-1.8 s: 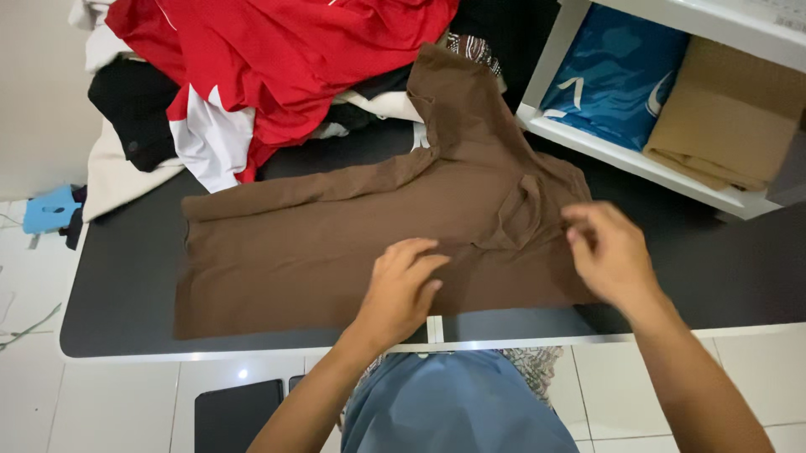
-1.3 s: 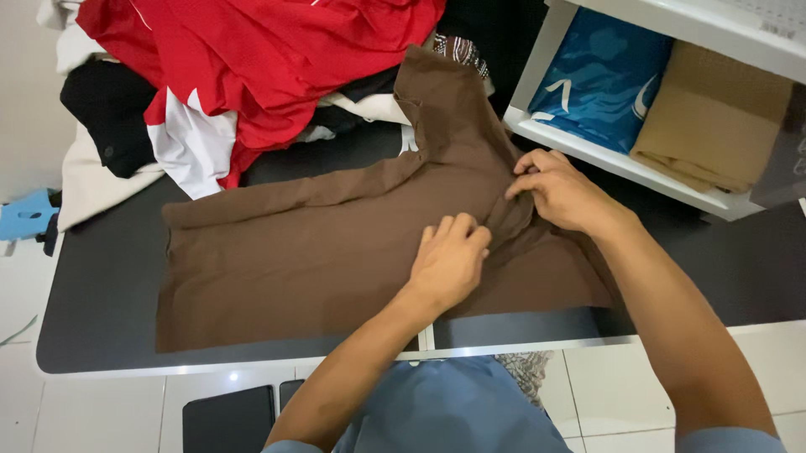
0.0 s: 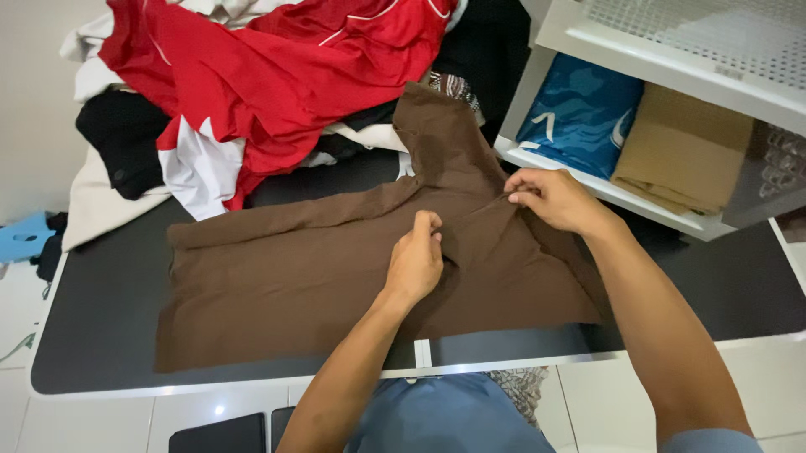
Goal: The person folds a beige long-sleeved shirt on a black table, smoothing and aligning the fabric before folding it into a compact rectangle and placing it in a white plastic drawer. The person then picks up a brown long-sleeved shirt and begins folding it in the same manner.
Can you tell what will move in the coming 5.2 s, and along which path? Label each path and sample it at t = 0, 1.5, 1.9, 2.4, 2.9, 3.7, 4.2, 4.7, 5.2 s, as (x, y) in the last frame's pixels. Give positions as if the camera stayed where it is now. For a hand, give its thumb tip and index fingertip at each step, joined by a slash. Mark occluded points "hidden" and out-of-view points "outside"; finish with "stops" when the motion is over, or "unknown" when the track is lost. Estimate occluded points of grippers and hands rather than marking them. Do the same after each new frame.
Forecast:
left hand: (437, 235)/(435, 223) (441, 236)/(433, 226) (441, 237)/(434, 231) (462, 256)/(460, 248) (469, 279)/(466, 275) (469, 315)/(463, 308) (472, 292)/(472, 263) (479, 325)/(466, 268) (298, 297)/(273, 263)
right hand: (510, 197)/(509, 189) (522, 201)/(519, 201) (532, 196)/(530, 194) (529, 193)/(523, 188) (548, 249)/(542, 247) (545, 282)/(546, 265) (524, 232)/(533, 217) (479, 288)/(482, 248) (482, 295)/(488, 244)

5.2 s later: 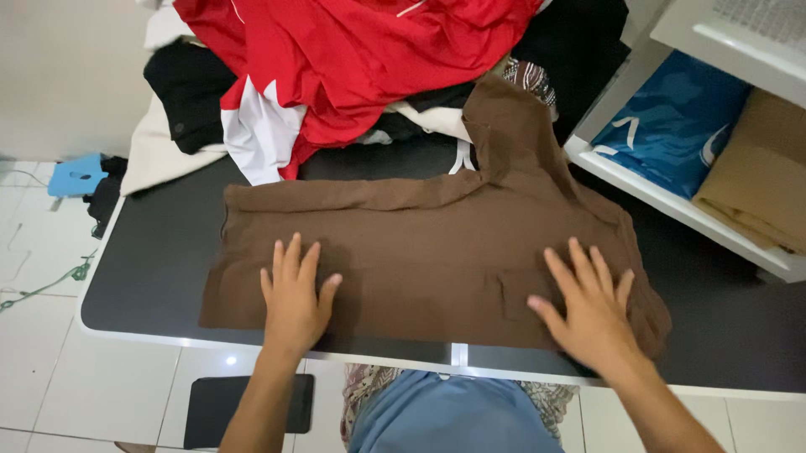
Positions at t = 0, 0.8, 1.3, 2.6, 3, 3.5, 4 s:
left hand: (346, 278)/(326, 240) (246, 224)/(256, 198) (249, 174)/(231, 160) (223, 234)/(217, 216) (352, 251)/(348, 221) (507, 245)/(488, 190) (520, 260)/(509, 216)
right hand: (535, 300)/(548, 248) (486, 123)/(471, 104) (531, 92)/(538, 84) (542, 232)/(547, 212) (500, 236)/(512, 206) (576, 199)/(552, 225) (604, 181)/(581, 172)

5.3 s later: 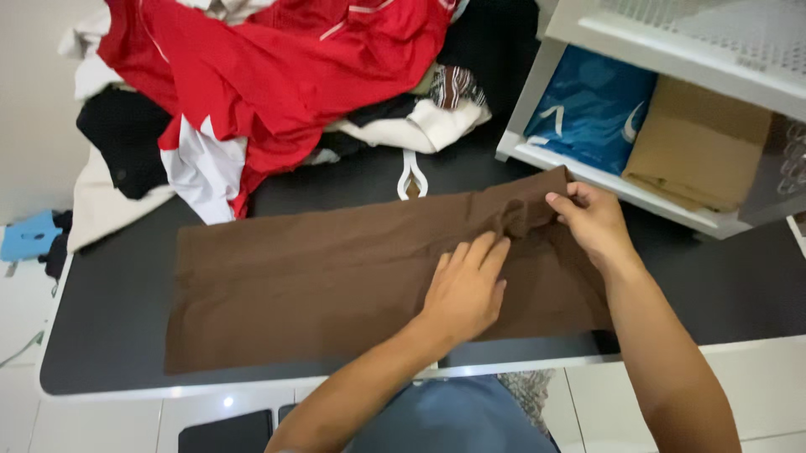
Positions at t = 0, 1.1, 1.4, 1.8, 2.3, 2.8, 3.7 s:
left hand: (500, 284)/(505, 242) (179, 281)/(191, 267) (177, 268)/(182, 265) (177, 280)/(183, 276) (180, 283)/(185, 275) (189, 287)/(189, 277) (184, 279)/(191, 269)
right hand: (549, 193)/(551, 192) (491, 305)/(482, 272) (494, 281)/(488, 263) (494, 275)/(491, 266) (485, 271)/(486, 249) (384, 276)/(387, 268) (394, 262)/(392, 255)

